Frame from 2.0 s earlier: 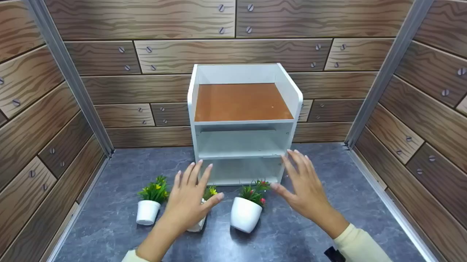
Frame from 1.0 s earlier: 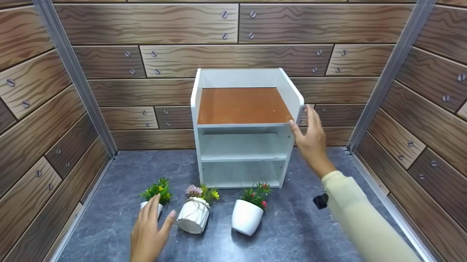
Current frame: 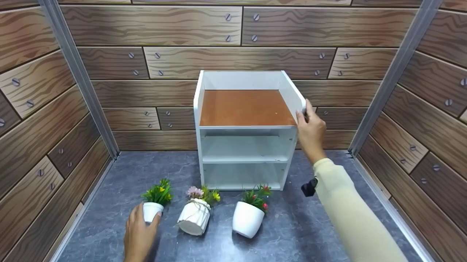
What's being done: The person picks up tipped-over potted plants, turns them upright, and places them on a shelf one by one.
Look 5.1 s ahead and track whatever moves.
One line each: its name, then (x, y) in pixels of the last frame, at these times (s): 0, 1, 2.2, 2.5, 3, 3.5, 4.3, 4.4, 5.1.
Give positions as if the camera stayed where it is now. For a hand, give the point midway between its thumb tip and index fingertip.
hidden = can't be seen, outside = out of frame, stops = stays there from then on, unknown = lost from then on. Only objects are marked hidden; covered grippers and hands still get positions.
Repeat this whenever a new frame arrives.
left hand: (161, 209) (160, 210) (164, 207) (164, 209) (166, 209) (168, 210) (169, 211) (169, 210) (164, 198)

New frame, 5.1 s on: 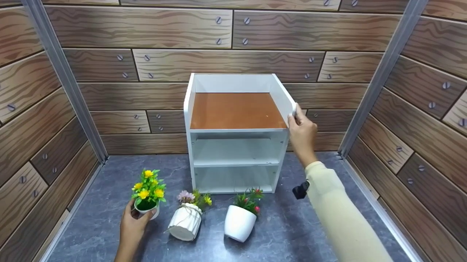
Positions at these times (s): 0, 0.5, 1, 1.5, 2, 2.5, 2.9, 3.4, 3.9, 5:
small white pot with yellow flowers: (147, 199) (155, 188) (170, 175) (191, 161) (208, 144) (231, 125) (246, 114) (260, 107) (269, 103) (276, 99)
left hand: (154, 203) (162, 193) (177, 182) (197, 168) (213, 152) (237, 134) (251, 123) (265, 118) (272, 114) (280, 111)

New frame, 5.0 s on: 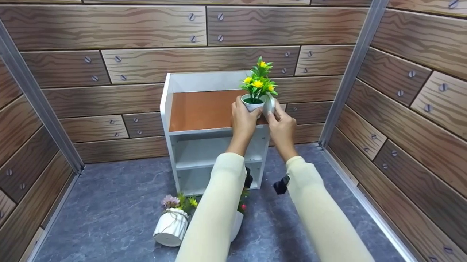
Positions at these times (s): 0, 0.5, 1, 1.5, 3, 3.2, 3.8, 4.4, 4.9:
ribbed white pot with pink and yellow flowers: (174, 220) (174, 220) (174, 220) (174, 220) (174, 220) (174, 220) (173, 220) (180, 220) (186, 221)
left hand: (259, 107) (258, 106) (256, 106) (247, 113) (196, 188) (187, 198) (178, 218) (186, 217) (192, 220)

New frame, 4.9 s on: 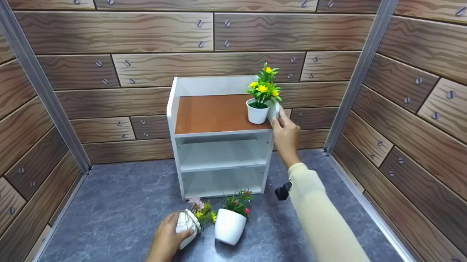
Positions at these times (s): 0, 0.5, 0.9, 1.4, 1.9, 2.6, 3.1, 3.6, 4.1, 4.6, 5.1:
ribbed white pot with pink and yellow flowers: (190, 222) (187, 221) (185, 222) (179, 223) (173, 226) (173, 226) (186, 219) (189, 217) stops
left hand: (195, 222) (190, 219) (186, 220) (179, 227) (173, 233) (178, 233) (192, 226) (193, 221) (195, 218) (196, 217) (198, 214)

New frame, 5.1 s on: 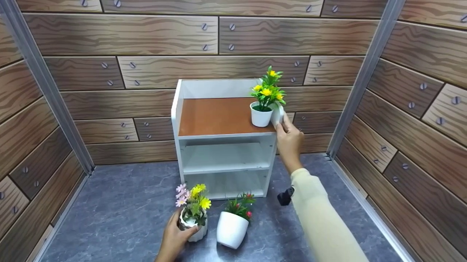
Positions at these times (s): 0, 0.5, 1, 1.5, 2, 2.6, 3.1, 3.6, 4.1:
ribbed white pot with pink and yellow flowers: (193, 216) (196, 206) (206, 188) (213, 152) (222, 128) (229, 115) (232, 109) (234, 107) (235, 105)
left hand: (200, 217) (203, 207) (211, 189) (218, 156) (228, 133) (234, 119) (237, 114) (239, 111) (241, 108)

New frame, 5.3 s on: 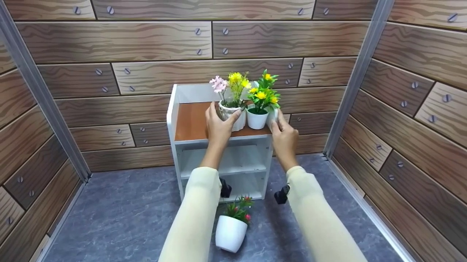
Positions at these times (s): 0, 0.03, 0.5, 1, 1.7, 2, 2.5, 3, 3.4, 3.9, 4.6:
left hand: (233, 110) (233, 110) (226, 119) (224, 143) (230, 195) (235, 211) (236, 225) (241, 223) (241, 226) (237, 224) (226, 232)

